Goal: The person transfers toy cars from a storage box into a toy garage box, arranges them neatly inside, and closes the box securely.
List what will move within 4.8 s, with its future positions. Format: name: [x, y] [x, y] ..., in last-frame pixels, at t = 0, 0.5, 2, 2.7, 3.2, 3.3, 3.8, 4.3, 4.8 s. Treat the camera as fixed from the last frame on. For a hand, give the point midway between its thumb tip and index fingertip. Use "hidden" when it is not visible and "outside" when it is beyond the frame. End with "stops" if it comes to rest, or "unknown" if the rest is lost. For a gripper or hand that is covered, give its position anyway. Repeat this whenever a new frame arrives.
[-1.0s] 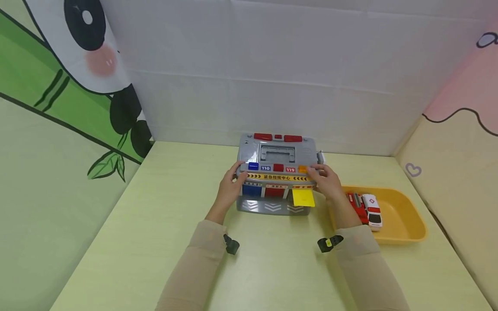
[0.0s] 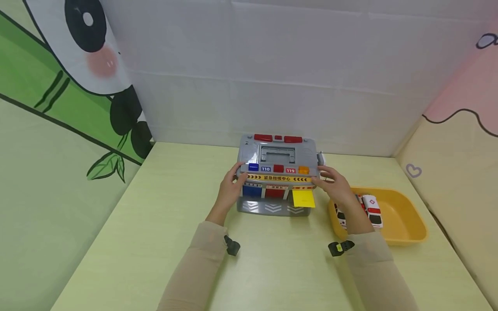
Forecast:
right hand: [308, 172] [313, 174] [331, 183] [343, 187] [353, 191] [354, 191] [359, 198] [362, 204] [361, 205]

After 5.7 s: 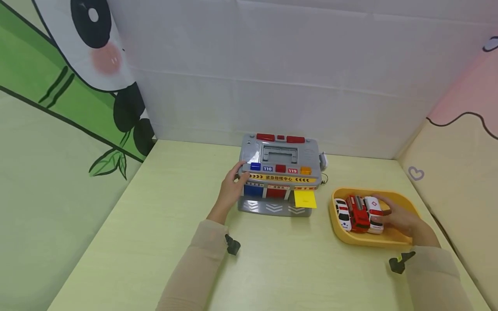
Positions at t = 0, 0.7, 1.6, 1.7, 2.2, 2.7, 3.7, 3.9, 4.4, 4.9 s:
white toy ambulance: [374, 215] [376, 216] [381, 213] [381, 213] [379, 211] [376, 210] [361, 216] [358, 217] [349, 218] [340, 222]
right hand: [364, 207] [363, 208] [372, 205] [372, 205] [370, 201] [366, 200] [351, 206] [349, 206] [339, 208] [332, 211]

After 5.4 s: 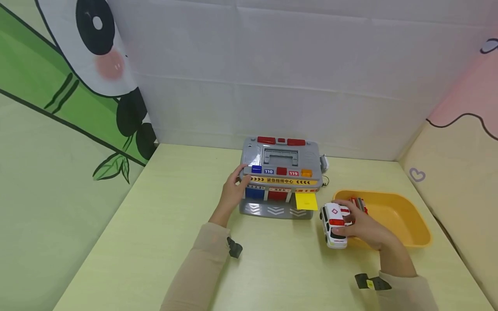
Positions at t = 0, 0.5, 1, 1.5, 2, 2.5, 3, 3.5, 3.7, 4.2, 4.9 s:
white toy ambulance: [334, 225] [328, 227] [326, 229] [319, 230] [313, 230] [309, 227] [306, 224] [304, 221] [303, 221] stops
right hand: [324, 216] [319, 217] [316, 219] [310, 220] [306, 218] [303, 216] [300, 212] [300, 208] [298, 207] [296, 205] [300, 208]

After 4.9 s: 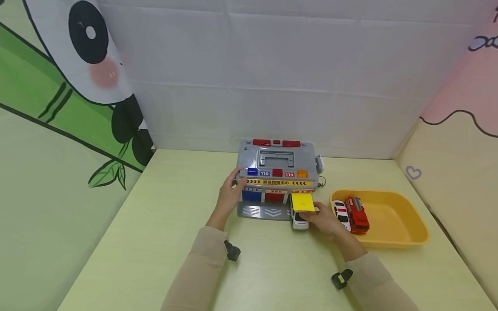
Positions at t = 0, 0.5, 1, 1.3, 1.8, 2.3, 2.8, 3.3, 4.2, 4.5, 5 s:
right hand: [297, 209] [299, 207] [299, 209] [298, 214] [298, 213] [297, 210] [294, 207] [296, 209] [306, 196] [306, 191] [301, 186]

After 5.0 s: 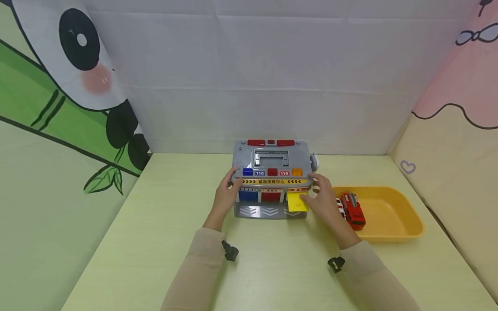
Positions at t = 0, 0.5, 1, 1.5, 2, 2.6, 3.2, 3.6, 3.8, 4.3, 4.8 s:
right hand: [297, 184] [292, 181] [292, 182] [291, 181] [291, 180] [290, 183] [286, 182] [281, 177] [278, 176] [274, 171] [272, 170]

